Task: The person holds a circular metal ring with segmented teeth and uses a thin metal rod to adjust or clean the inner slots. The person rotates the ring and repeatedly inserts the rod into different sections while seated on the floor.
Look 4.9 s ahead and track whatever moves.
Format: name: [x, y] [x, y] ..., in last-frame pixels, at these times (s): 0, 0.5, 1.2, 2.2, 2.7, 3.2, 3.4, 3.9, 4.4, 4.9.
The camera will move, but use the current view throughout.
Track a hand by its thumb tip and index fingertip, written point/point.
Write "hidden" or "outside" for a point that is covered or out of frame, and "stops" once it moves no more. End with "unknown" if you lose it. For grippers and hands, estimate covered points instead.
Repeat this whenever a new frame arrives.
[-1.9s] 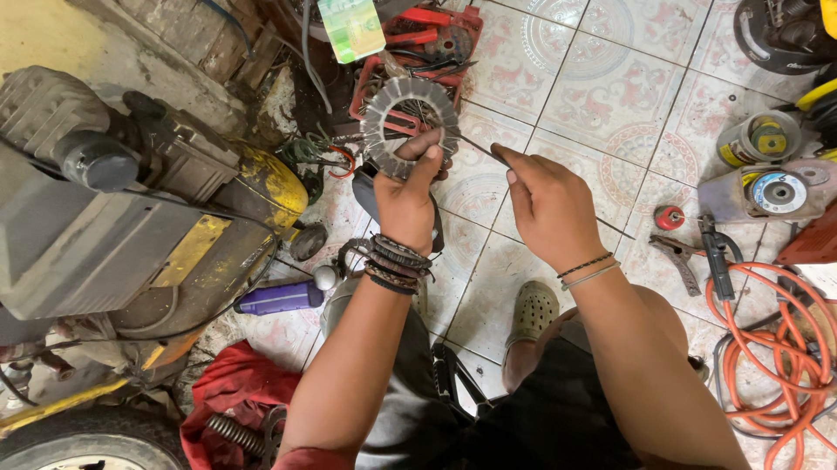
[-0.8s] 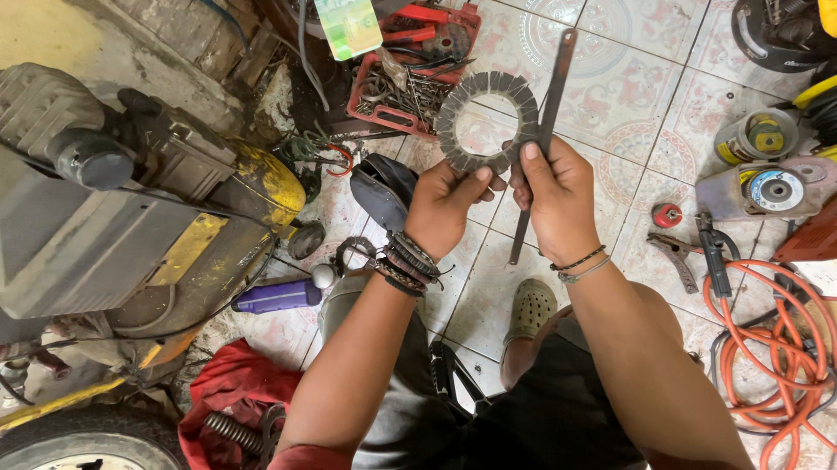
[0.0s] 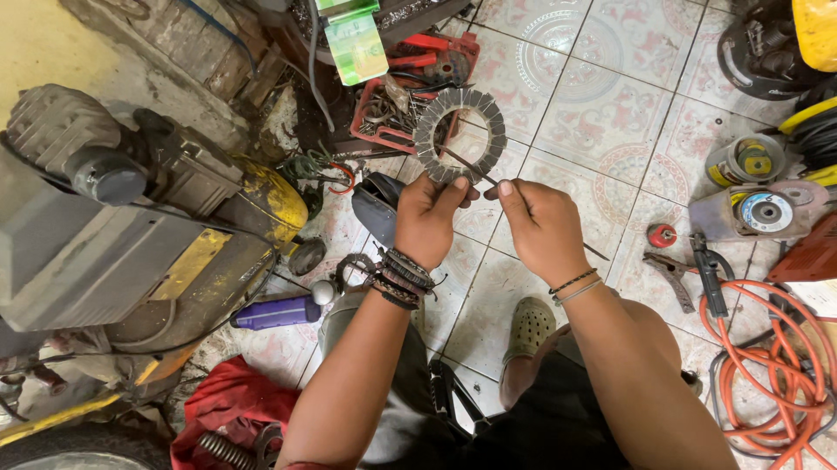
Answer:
segmented metal clutch ring: [459, 136] [454, 135] [460, 139] [469, 143] [470, 147] [449, 140] [473, 148] [418, 125] [435, 129] [448, 136]
thin hacksaw blade: [523, 204] [531, 205] [532, 210] [542, 212] [537, 212] [539, 213] [536, 210] [558, 211] [549, 208] [546, 204]
left hand: [462, 180]/[468, 186] [456, 178]/[463, 184] [459, 182]/[467, 191] [470, 185]/[479, 197] [469, 189]/[479, 200] [453, 183]/[462, 192] [471, 189]/[480, 198] [429, 172]/[437, 181] [444, 175]/[451, 183] [452, 183]/[460, 192]
right hand: [511, 184]/[496, 201] [506, 184]/[502, 205] [509, 186]/[505, 209] [522, 191]/[512, 205] [517, 196]/[510, 204] [519, 196]/[511, 205] [514, 194]/[506, 203] [538, 194]/[532, 214] [538, 194]/[526, 206] [529, 193]/[518, 199]

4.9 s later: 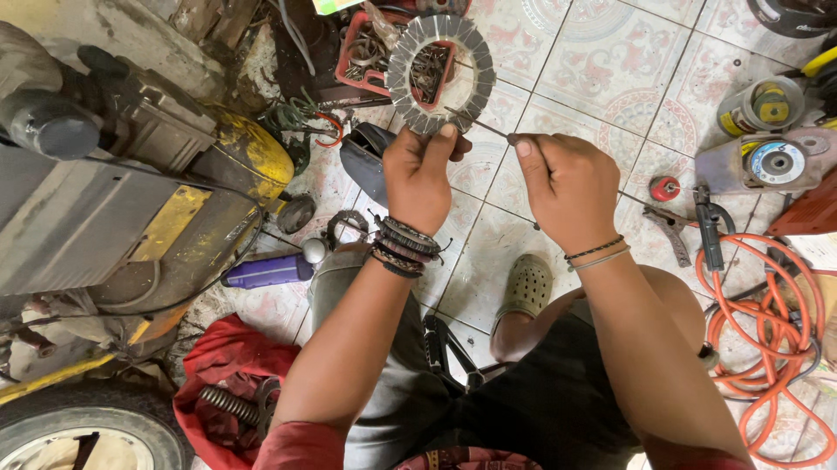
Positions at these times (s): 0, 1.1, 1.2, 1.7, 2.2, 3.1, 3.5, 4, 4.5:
segmented metal clutch ring: [441, 74] [452, 82] [440, 80] [432, 74] [439, 78] [465, 92] [416, 70] [434, 61] [438, 69]
thin hacksaw blade: [549, 153] [548, 160] [551, 160] [553, 157] [551, 162] [546, 161] [553, 155] [566, 155] [581, 155]
left hand: [445, 130]/[454, 141] [453, 136]/[464, 147] [445, 135]/[456, 145] [437, 131]/[449, 140] [442, 132]/[451, 145] [462, 140]/[474, 150] [430, 120]/[444, 138] [440, 115]/[451, 118] [444, 119]/[453, 116]
right hand: [531, 141]/[518, 148] [521, 143]/[511, 149] [527, 145]/[517, 150] [530, 142]/[517, 149] [518, 144]/[509, 149] [507, 141]/[502, 149] [517, 139]/[510, 147] [577, 144]/[544, 126] [542, 131]/[520, 125]

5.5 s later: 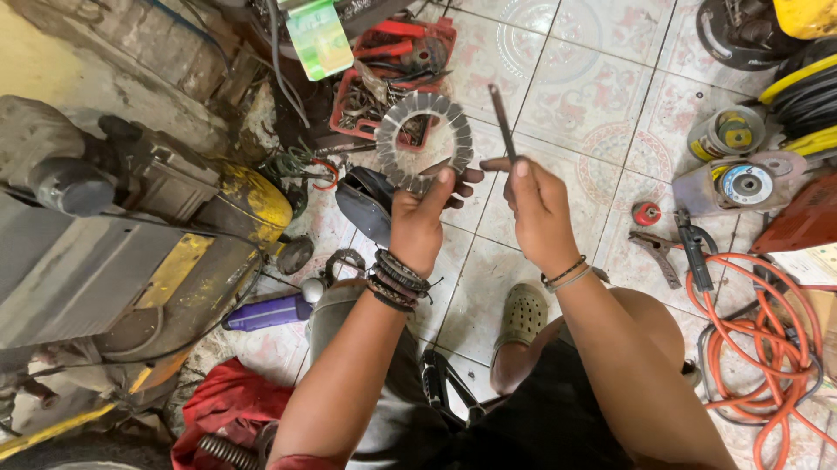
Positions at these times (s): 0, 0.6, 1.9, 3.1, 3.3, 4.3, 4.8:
segmented metal clutch ring: [424, 142] [398, 139] [412, 134] [428, 143] [394, 129] [462, 160] [460, 163]
thin hacksaw blade: [514, 170] [518, 208] [522, 199] [549, 207] [560, 199] [541, 171] [538, 175]
left hand: [447, 174]/[466, 165] [423, 171]/[439, 169] [424, 167]/[434, 164] [435, 174]/[444, 173] [408, 165]/[415, 161] [478, 194]/[485, 184] [475, 190]/[484, 173]
right hand: [523, 162]/[489, 165] [491, 177]/[471, 189] [498, 170]/[481, 174] [507, 182]/[493, 183] [531, 175]/[527, 192] [509, 166]/[500, 165] [507, 168]/[495, 167]

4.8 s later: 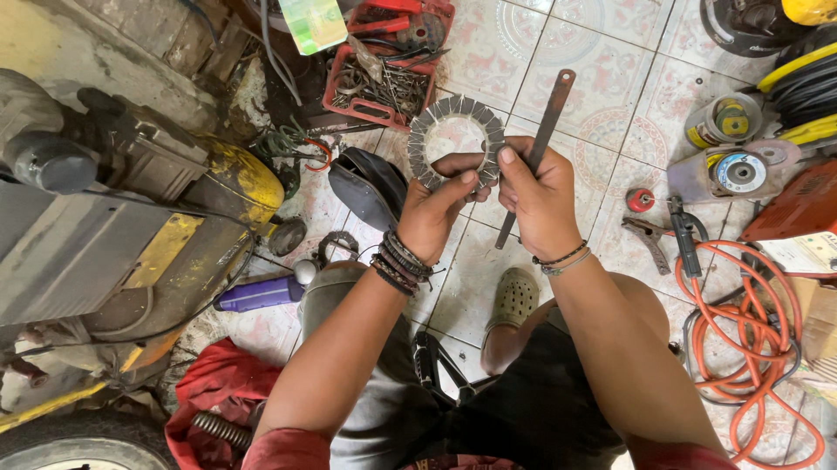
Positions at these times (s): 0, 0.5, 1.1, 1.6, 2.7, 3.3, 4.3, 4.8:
segmented metal clutch ring: [456, 145] [445, 143] [412, 139] [407, 138] [388, 132] [394, 134] [403, 137] [394, 136]
thin hacksaw blade: [535, 159] [519, 160] [514, 195] [504, 185] stops
left hand: [471, 174]/[481, 156] [470, 173]/[473, 154] [444, 164]/[444, 148] [438, 162]/[439, 148] [421, 156]/[419, 141] [425, 157]/[424, 144] [433, 161]/[435, 148] [426, 158]/[427, 145]
right hand: [504, 151]/[492, 150] [508, 153]/[489, 144] [489, 162]/[464, 159] [493, 175]/[475, 152] [494, 180]/[465, 161] stops

